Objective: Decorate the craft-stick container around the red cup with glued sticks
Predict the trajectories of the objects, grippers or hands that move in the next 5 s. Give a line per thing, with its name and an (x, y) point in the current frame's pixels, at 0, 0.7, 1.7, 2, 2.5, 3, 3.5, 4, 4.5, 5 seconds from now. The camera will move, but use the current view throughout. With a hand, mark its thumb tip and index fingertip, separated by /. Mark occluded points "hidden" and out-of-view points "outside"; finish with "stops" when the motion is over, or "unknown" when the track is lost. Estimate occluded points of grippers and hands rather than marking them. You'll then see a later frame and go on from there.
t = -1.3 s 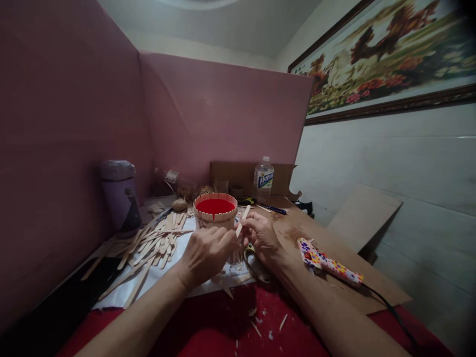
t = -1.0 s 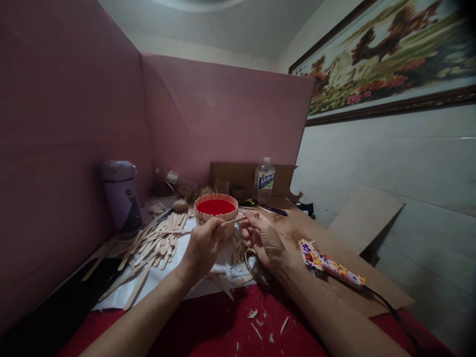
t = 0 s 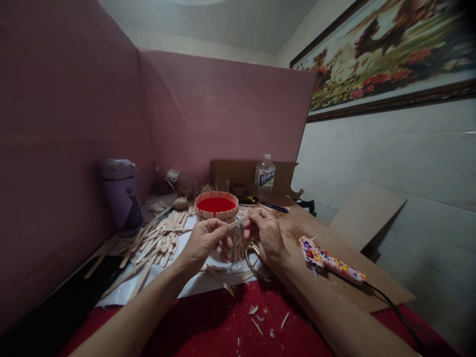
wooden craft stick: (238, 223) (245, 174) (240, 182) (243, 179) (257, 182) (252, 204) (230, 212) (222, 219) (225, 223) (226, 227)
left hand: (235, 226)/(231, 235) (245, 260)/(242, 270) (249, 273)/(240, 271) (248, 270)/(241, 270) (244, 262)/(240, 271) (244, 260)/(239, 271) (228, 219)/(232, 221) (227, 217)/(227, 227) (226, 220)/(224, 236) (227, 224)/(226, 238)
right hand: (250, 208)/(251, 219) (249, 165)/(249, 166) (239, 182)/(242, 180) (244, 173)/(247, 173) (266, 174)/(263, 177) (265, 198)/(263, 203) (249, 205)/(248, 215) (226, 229)/(227, 245) (229, 232)/(228, 242) (229, 232)/(229, 242)

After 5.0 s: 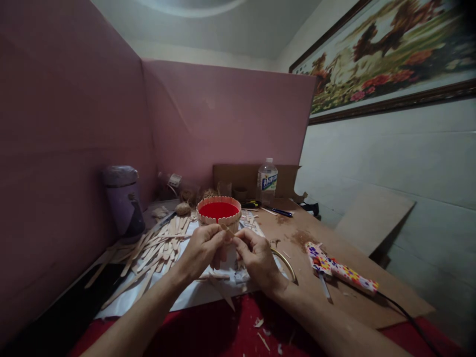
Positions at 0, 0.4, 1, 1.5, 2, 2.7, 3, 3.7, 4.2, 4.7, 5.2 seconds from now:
left hand: (230, 230)/(229, 244) (225, 234)/(226, 248) (238, 243)/(230, 269) (232, 228)/(229, 241) (229, 230)/(231, 243) (227, 236)/(226, 251) (237, 234)/(228, 252) (233, 229)/(227, 247) (231, 232)/(227, 248) (226, 237)/(228, 248) (229, 231)/(227, 250)
right hand: (232, 238)/(232, 248) (236, 245)/(231, 252) (239, 227)/(238, 240) (239, 236)/(233, 238) (240, 241)/(231, 240) (236, 233)/(237, 247) (239, 232)/(238, 243) (239, 236)/(235, 244) (240, 242)/(234, 247) (239, 236)/(236, 249) (238, 237)/(236, 249)

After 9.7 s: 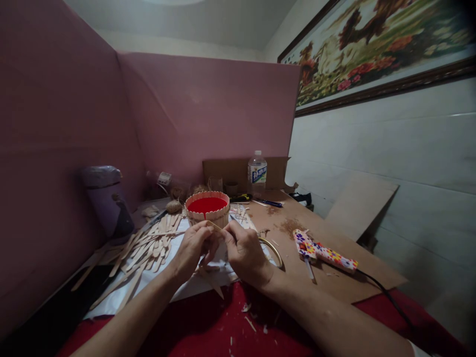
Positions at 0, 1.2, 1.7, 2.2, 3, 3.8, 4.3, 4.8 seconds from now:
wooden craft stick: (218, 228) (217, 229) (218, 228) (216, 228) (227, 234) (229, 239) (237, 247) (237, 246)
floral hot glue gun: (321, 252) (321, 252) (321, 252) (321, 252) (321, 252) (321, 252) (318, 251) (306, 241)
left hand: (214, 227)/(211, 240) (215, 229)/(213, 238) (216, 225)/(213, 239) (212, 232)/(211, 239) (229, 233)/(224, 238) (234, 237)/(228, 242) (243, 258)/(236, 254) (243, 255)/(238, 254)
right hand: (225, 230)/(223, 240) (225, 231)/(223, 241) (225, 230)/(223, 241) (224, 232)/(222, 242) (230, 223)/(227, 225) (276, 206)/(270, 208) (319, 258)/(305, 242) unknown

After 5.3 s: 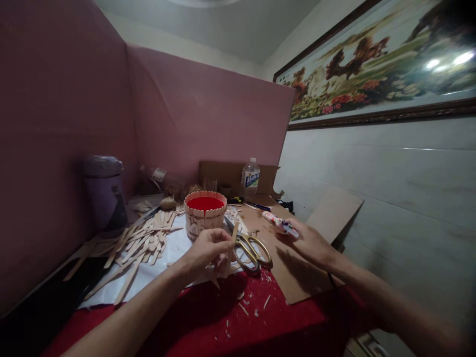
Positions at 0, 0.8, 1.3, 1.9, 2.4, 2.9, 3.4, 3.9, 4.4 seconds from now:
wooden craft stick: (234, 236) (236, 249) (233, 241) (225, 240) (226, 246) (226, 247) (227, 247) (229, 248) (225, 242)
floral hot glue gun: (283, 226) (298, 244) stops
gold-handled scissors: (245, 245) (247, 244) (261, 239) (252, 259) (252, 260) (253, 258) (255, 255) (258, 256) (255, 250)
left hand: (241, 242)/(231, 247) (240, 255)/(235, 253) (238, 242)/(231, 244) (231, 227)/(224, 235) (233, 231)/(225, 237) (234, 232)/(227, 238) (237, 231)/(230, 239) (236, 232)/(229, 238) (235, 229)/(225, 238)
right hand: (279, 235)/(278, 233) (250, 253)/(249, 250) (246, 237)/(250, 243) (247, 262)/(247, 271) (253, 261)/(246, 277) unknown

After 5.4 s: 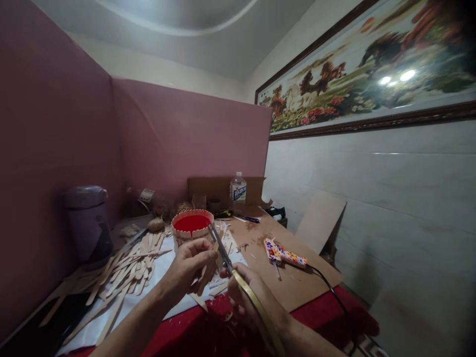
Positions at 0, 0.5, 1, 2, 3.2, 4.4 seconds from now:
wooden craft stick: (210, 265) (211, 265) (213, 269) (218, 268) (216, 243) (214, 245)
gold-handled scissors: (234, 273) (231, 269) (233, 268) (237, 222) (236, 226) (240, 230)
left hand: (219, 249)/(211, 258) (220, 248)/(213, 259) (220, 252)/(212, 261) (211, 275)/(219, 278) (212, 252)/(215, 257) (209, 246)/(213, 248)
right hand: (228, 276)/(223, 278) (225, 277)/(213, 272) (224, 272)/(218, 267) (235, 221)/(239, 218) (221, 236)/(225, 223) (221, 236)/(229, 225)

